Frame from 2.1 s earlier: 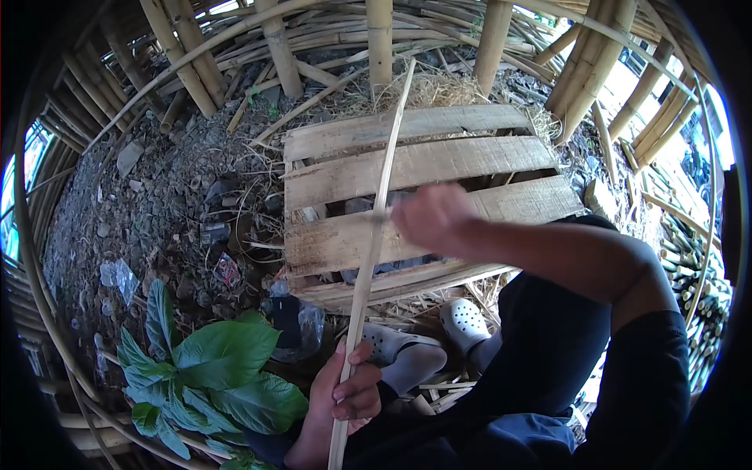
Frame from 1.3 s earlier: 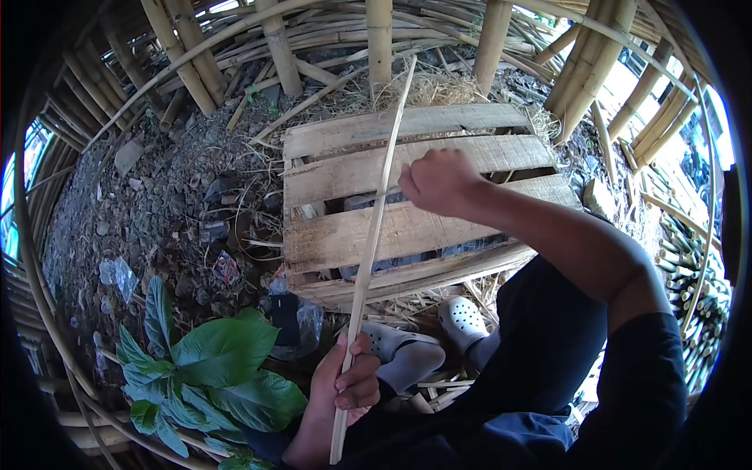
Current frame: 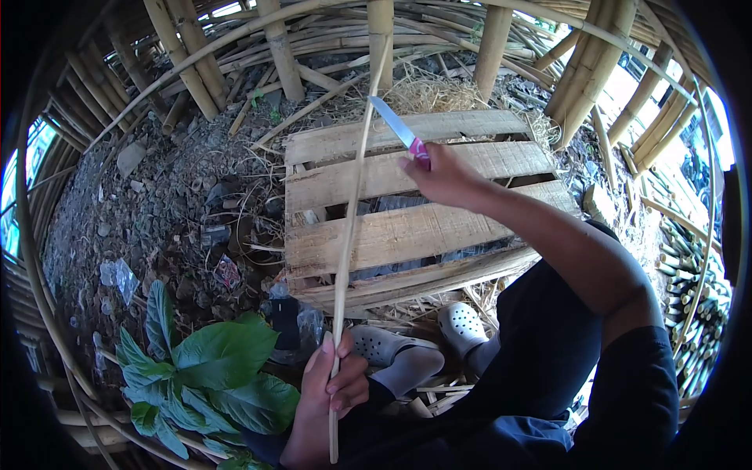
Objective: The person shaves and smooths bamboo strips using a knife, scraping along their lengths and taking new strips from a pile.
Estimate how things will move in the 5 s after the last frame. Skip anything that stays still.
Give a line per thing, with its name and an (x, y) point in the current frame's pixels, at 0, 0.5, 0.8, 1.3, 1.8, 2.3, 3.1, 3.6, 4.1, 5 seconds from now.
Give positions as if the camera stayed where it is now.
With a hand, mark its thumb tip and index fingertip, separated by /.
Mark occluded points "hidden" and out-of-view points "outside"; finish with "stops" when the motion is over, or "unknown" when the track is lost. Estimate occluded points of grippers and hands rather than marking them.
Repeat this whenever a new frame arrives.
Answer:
thin pale bamboo strip: (349, 226) (393, 253) (400, 253) (400, 260) (388, 245) (367, 252) (355, 265) (363, 261) (383, 244) (380, 250)
pink-handled knife: (407, 136) (417, 165) (420, 174) (403, 195) (390, 204) (375, 222) (371, 238) (365, 258) (368, 250) (353, 298)
left hand: (323, 337)/(339, 354) (365, 355)/(364, 354) (377, 359)/(387, 346) (380, 354)/(397, 328) (382, 335)/(388, 312) (357, 321)/(356, 306) (353, 317)/(347, 286) (348, 359)/(361, 346) (374, 376)/(379, 358) (367, 347)/(384, 328)
right hand: (407, 163)/(419, 172) (405, 205)/(418, 202) (404, 217)/(419, 212) (394, 242)/(416, 235) (383, 250)/(403, 242) (389, 266)/(407, 257) (388, 273)/(408, 268) (389, 282)/(399, 269) (368, 291)/(392, 294) (386, 263)/(378, 256)

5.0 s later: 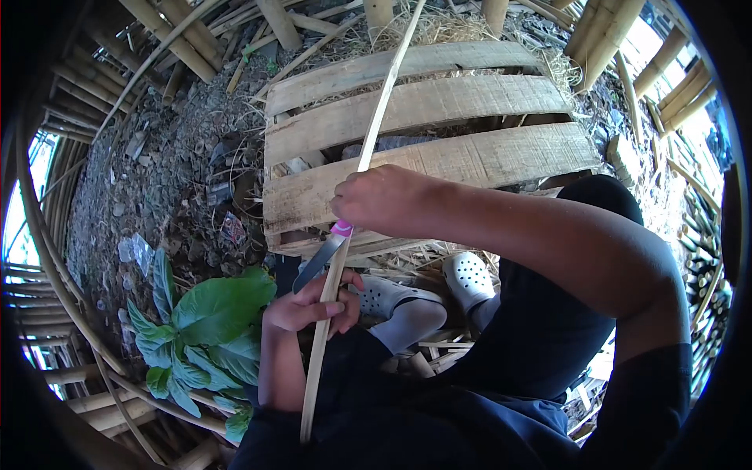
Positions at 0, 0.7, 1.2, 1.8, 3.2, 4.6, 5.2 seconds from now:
thin pale bamboo strip: (354, 200) (350, 204) (379, 179) (367, 184) (350, 191) (362, 188) (340, 168)
pink-handled knife: (325, 253) (301, 296) (328, 287) (359, 247) (344, 198) (427, 47) (439, 66)
left hand: (338, 307)/(361, 285) (315, 365)/(332, 356) (354, 334)/(372, 344) (336, 265)/(338, 285) (327, 275)/(332, 297) (331, 274)/(333, 299) (313, 264)/(315, 285)
right hand: (362, 213)/(354, 206) (332, 261)/(325, 255) (362, 251)/(359, 244) (382, 252)/(398, 240) (353, 211)/(395, 207) (428, 46)/(463, 73) (465, 72)/(448, 63)

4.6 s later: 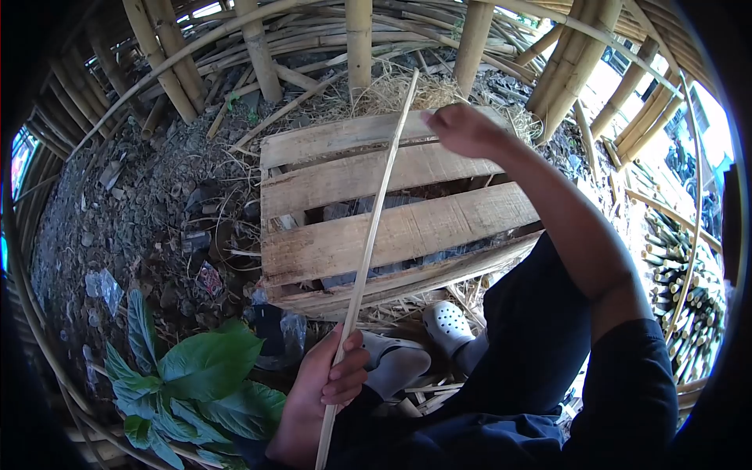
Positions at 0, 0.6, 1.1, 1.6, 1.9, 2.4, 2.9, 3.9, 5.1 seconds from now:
thin pale bamboo strip: (369, 244) (346, 225) (341, 220) (314, 220) (329, 218) (334, 216) (339, 215) (349, 242) (349, 247)
pink-handled knife: (423, 116) (425, 131) (429, 93) (405, 96) (339, 165) (446, 70) (421, 63) (345, 255) (355, 258)
left hand: (339, 324)/(346, 347) (320, 315)/(328, 335) (316, 314)/(322, 333) (295, 314)/(302, 336) (303, 320)/(314, 346) unknown
right hand: (425, 115)/(451, 140) (447, 137)/(432, 129) (450, 114)/(434, 96) (432, 123)/(415, 95) (384, 158)/(366, 146) (475, 81)/(475, 73) (451, 87)/(448, 77) (359, 253)/(390, 260) (367, 243)/(402, 251)

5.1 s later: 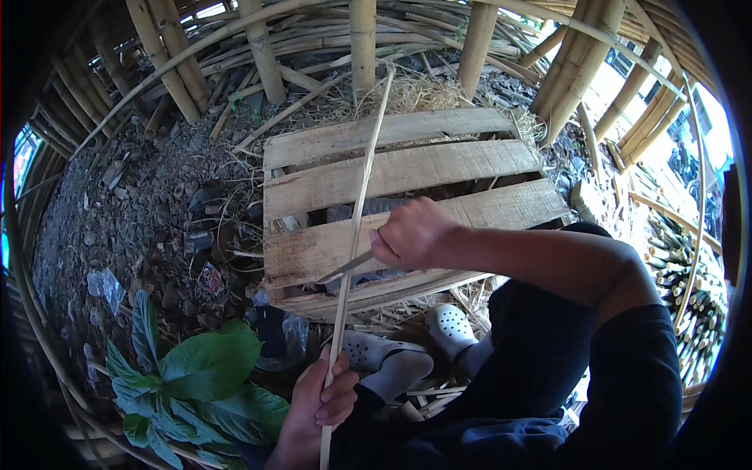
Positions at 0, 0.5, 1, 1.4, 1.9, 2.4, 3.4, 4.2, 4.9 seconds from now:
thin pale bamboo strip: (353, 249) (350, 247) (352, 249) (348, 260) (351, 261) (357, 265) (370, 259) (348, 267) (343, 269)
pink-handled knife: (358, 261) (354, 250) (338, 293) (368, 208) (358, 223) (393, 157) (348, 276) (334, 300) (348, 242)
left hand: (323, 351)/(335, 371) (325, 353)/(337, 372) (326, 355)/(338, 376) (325, 359)/(337, 382) (323, 358)/(336, 383) (327, 362)/(340, 386) (334, 358)/(356, 379) (320, 353)/(335, 372) (322, 354)/(331, 377)
right hand: (371, 246)/(406, 254) (372, 235)/(401, 244) (360, 263)/(391, 262) (376, 198)/(401, 206) (379, 218)/(401, 223) (409, 168)/(421, 170) (358, 291)/(399, 297) (352, 297)/(378, 304) (355, 284)/(378, 269)

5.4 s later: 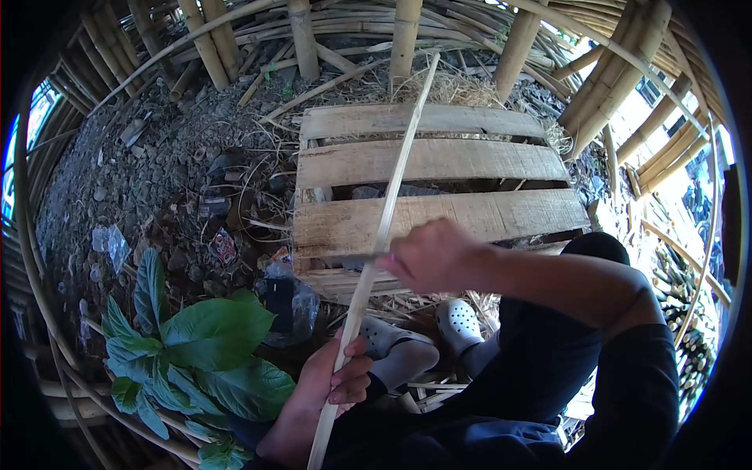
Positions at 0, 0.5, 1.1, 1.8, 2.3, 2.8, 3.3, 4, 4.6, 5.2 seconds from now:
pink-handled knife: (365, 258) (358, 279) (359, 248) (371, 231) (370, 236) (389, 184) (433, 128) (462, 110) (371, 293) (369, 264)
right hand: (384, 254)/(413, 254) (376, 272)/(407, 268) (375, 270)/(406, 269) (383, 231)/(417, 235) (391, 212)/(423, 214) (402, 190)/(429, 194) (428, 144)/(452, 155) (464, 117)/(481, 131) (389, 298)/(412, 289) (386, 276)/(413, 272)

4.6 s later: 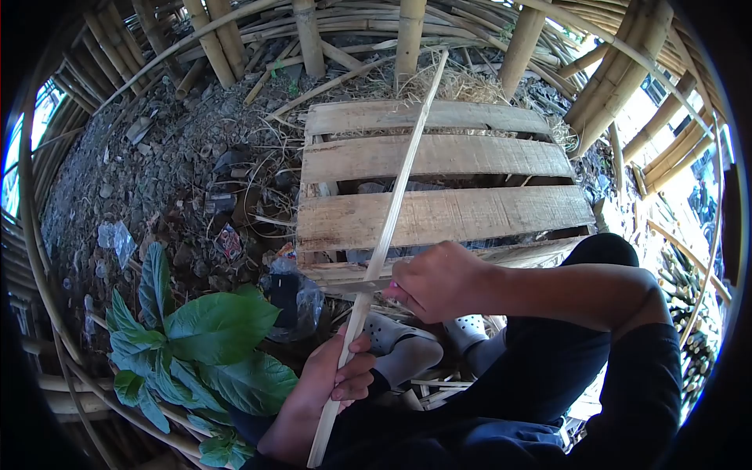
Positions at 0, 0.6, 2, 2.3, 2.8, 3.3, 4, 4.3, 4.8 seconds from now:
pink-handled knife: (374, 287) (372, 258) (368, 245) (368, 260) (397, 189) (384, 221) (386, 211) (392, 201) (431, 144)
right hand: (392, 292)/(415, 284) (389, 270)/(417, 267) (386, 255)/(419, 255) (388, 250)/(419, 249) (402, 204)/(431, 208) (407, 207)/(435, 208) (407, 203)/(433, 208) (416, 186)/(443, 191) (436, 155)/(456, 164)

